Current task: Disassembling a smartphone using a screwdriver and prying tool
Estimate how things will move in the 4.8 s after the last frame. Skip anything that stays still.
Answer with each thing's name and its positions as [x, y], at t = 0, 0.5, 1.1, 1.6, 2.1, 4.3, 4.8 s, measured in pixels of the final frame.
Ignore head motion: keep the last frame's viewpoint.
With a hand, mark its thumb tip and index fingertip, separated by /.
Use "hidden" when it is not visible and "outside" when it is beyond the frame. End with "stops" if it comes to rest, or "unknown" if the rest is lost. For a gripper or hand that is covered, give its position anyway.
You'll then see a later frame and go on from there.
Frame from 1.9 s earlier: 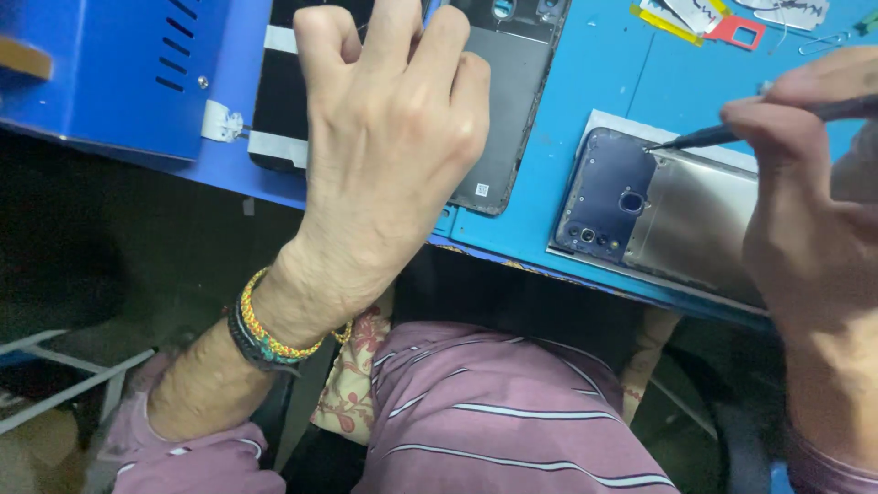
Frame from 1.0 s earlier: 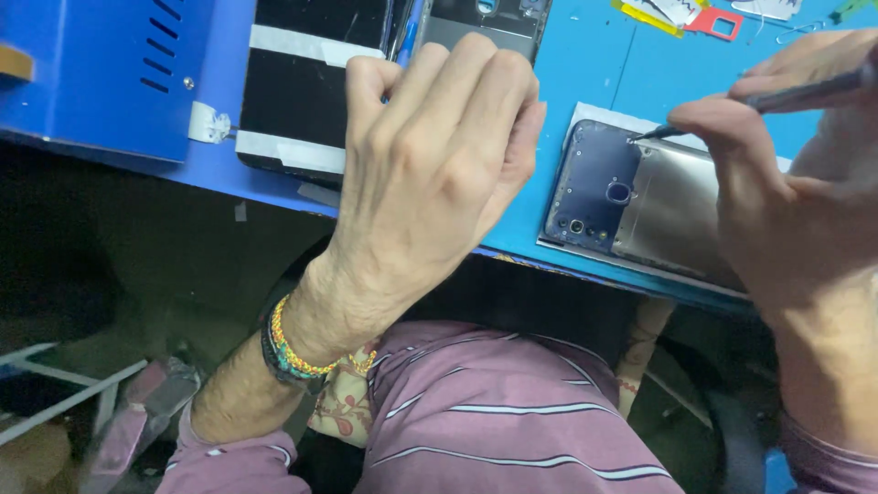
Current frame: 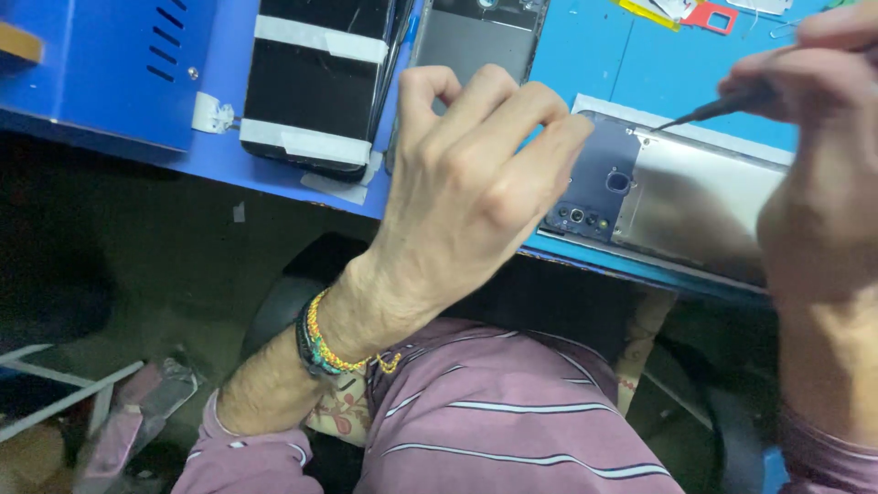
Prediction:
black precision screwdriver: [775, 91] [790, 148] [764, 235] [756, 234] [744, 213] hidden hidden
left hand: [553, 109]/[561, 146] [637, 154]/[625, 177] [614, 203]/[605, 238] [624, 224]/[618, 225] [570, 214]/[535, 122] [530, 224]/[486, 155] [514, 242]/[505, 202]
right hand: [809, 65]/[750, 70] [807, 125]/[759, 189] [694, 215]/[711, 217] [670, 221]/[693, 223] [788, 189]/[693, 211] unknown

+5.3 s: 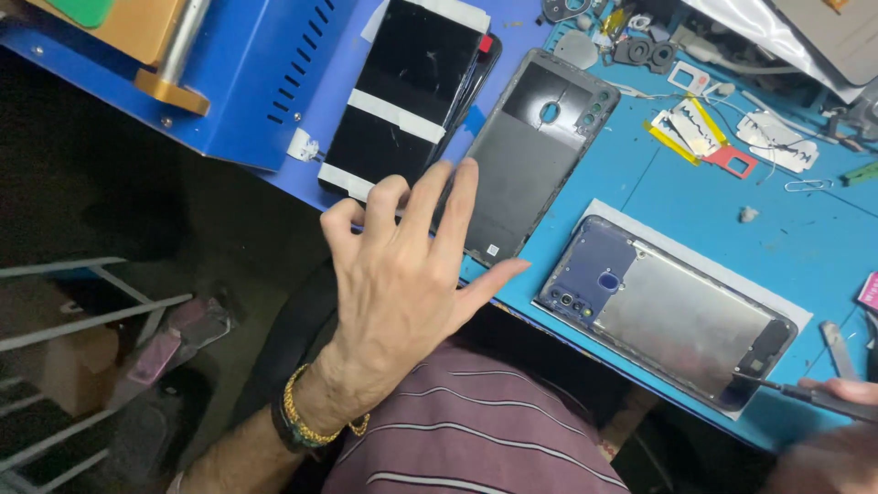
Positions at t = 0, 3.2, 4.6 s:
left hand: [532, 261]/[464, 169] [505, 69]/[485, 104] [579, 230]/[586, 242]

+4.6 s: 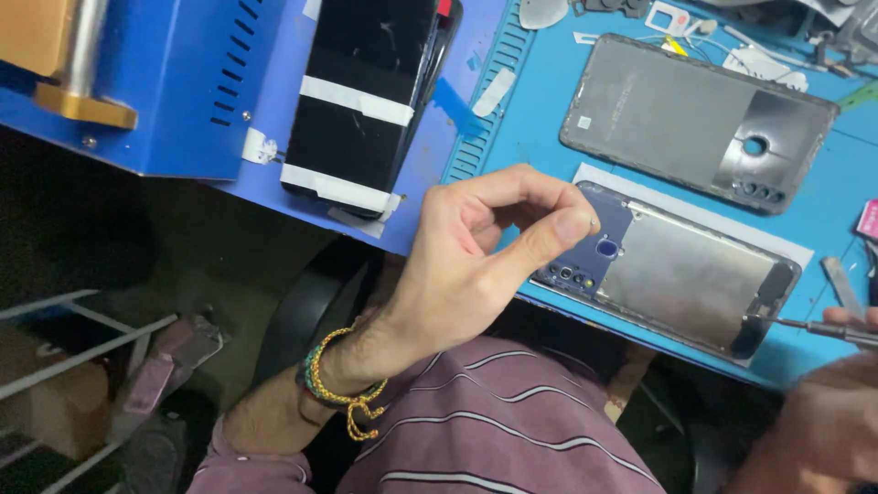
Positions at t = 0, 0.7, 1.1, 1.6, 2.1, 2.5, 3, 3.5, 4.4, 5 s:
black precision screwdriver: hidden [790, 307] [780, 307] [773, 283] [715, 325] [687, 313] [654, 327] [676, 306] [646, 369] [651, 339]
tiny screw: [594, 225] [636, 311] [632, 316] [620, 315] [590, 310] [587, 302] [564, 313] [583, 299] hidden hidden
left hand: [581, 218]/[588, 227] [621, 306]/[623, 309] [621, 310]/[621, 313] [597, 301]/[602, 305] [578, 294]/[570, 305] [583, 300]/[569, 295] [583, 298]/[588, 266] [604, 290]/[562, 215] [606, 306]/[664, 171] [635, 322]/[659, 186]

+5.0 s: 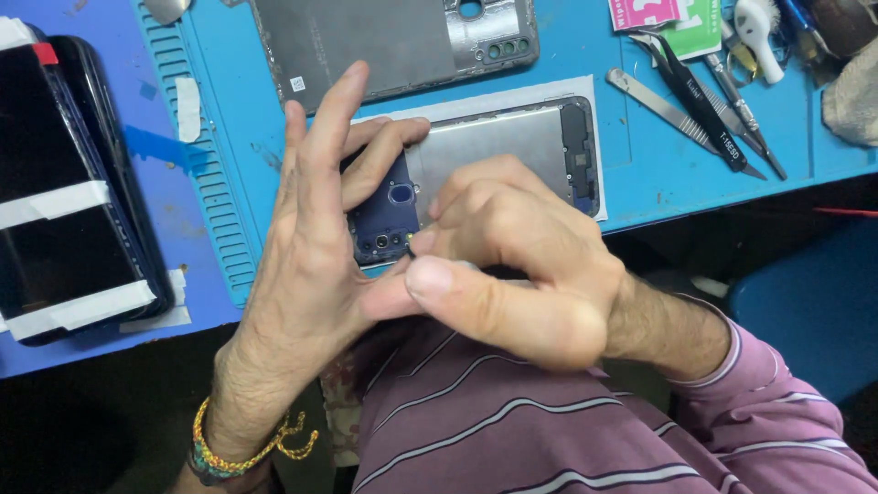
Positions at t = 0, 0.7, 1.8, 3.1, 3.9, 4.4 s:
black precision screwdriver: [423, 266] [427, 264] [771, 106] hidden hidden hidden
black phone back cover: [395, 34] [395, 34] [395, 34] [395, 34] [395, 34] [413, 17]
left hand: [453, 245]/[362, 98] [453, 244]/[371, 103] [479, 258]/[416, 147] [583, 212]/[576, 156] [551, 205]/[574, 160] [535, 199]/[546, 169]
right hand: [403, 279]/[432, 261] [423, 293]/[388, 245] [722, 79]/[751, 96] unknown

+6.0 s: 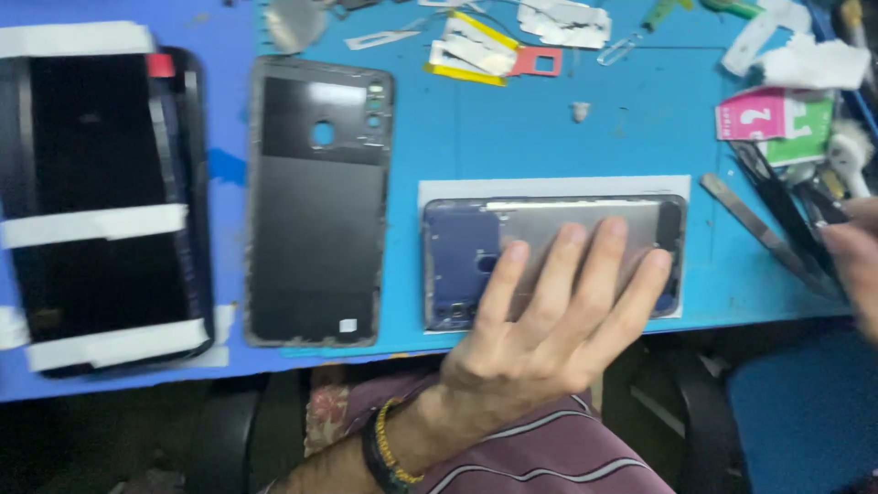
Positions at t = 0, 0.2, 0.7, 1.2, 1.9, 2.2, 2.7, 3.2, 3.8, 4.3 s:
metal prying spudger: hidden hidden hidden hidden [858, 173] [858, 173] [850, 163] [823, 230] [803, 282] [746, 213]
black curved tweezers: [775, 199] [775, 199] [788, 226] [805, 241] [781, 231] [781, 231] [781, 231] [781, 231] [781, 231] hidden
small white brush: [849, 158] [849, 158] [849, 158] [849, 158] [865, 141] [875, 128] [875, 128] [875, 128] [875, 128] hidden
white cleaning cloth: [812, 65] [812, 65] [812, 65] [812, 65] [806, 52] [793, 91] stops
left hand: [645, 289]/[662, 253] [645, 296]/[666, 256] [651, 282]/[669, 262] [648, 271]/[668, 254] [643, 275]/[666, 253] [642, 275]/[665, 252] [639, 276]/[666, 252] [691, 374]/[677, 186] [655, 282]/[652, 276] [641, 275]/[649, 242]
right hand: [821, 224]/[820, 212] [752, 274]/[770, 220] [789, 253]/[810, 213] [811, 250]/[833, 233] [869, 196]/outside [834, 201]/[861, 170] [842, 186]/[852, 168] outside/[875, 278] [798, 292]/[776, 278] [808, 249]/[771, 237]

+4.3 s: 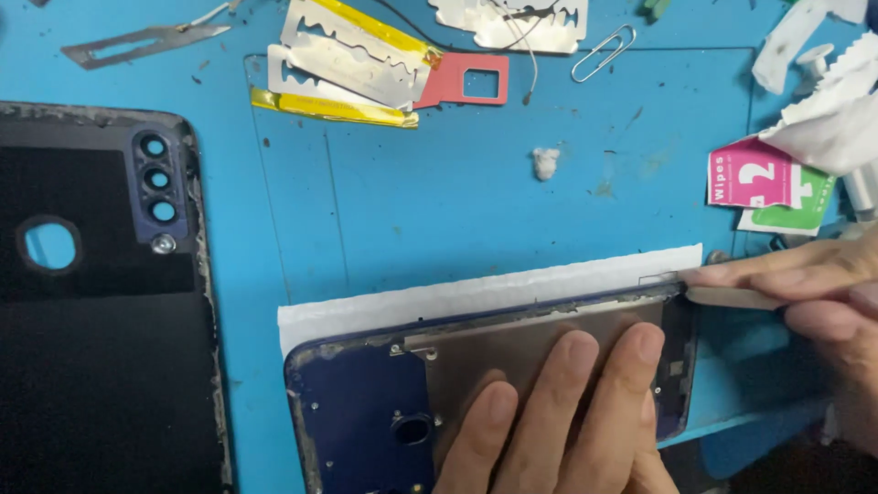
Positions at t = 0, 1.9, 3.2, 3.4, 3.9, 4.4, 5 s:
metal prying spudger: [782, 302] [846, 280] [803, 273] [787, 318] [767, 314] [741, 312] [738, 318]
left hand: [640, 396]/[648, 342] [652, 462]/[659, 358] [653, 414]/[669, 344] [646, 404]/[661, 344] [637, 406]/[656, 352] [634, 408]/[655, 344] [631, 462]/[653, 356]
right hand: [827, 309]/[778, 287] [703, 303]/[687, 261] [843, 264]/[790, 253] [845, 301]/[777, 287] [833, 316]/[761, 292] [814, 295]/[780, 296] [819, 313]/[825, 298]

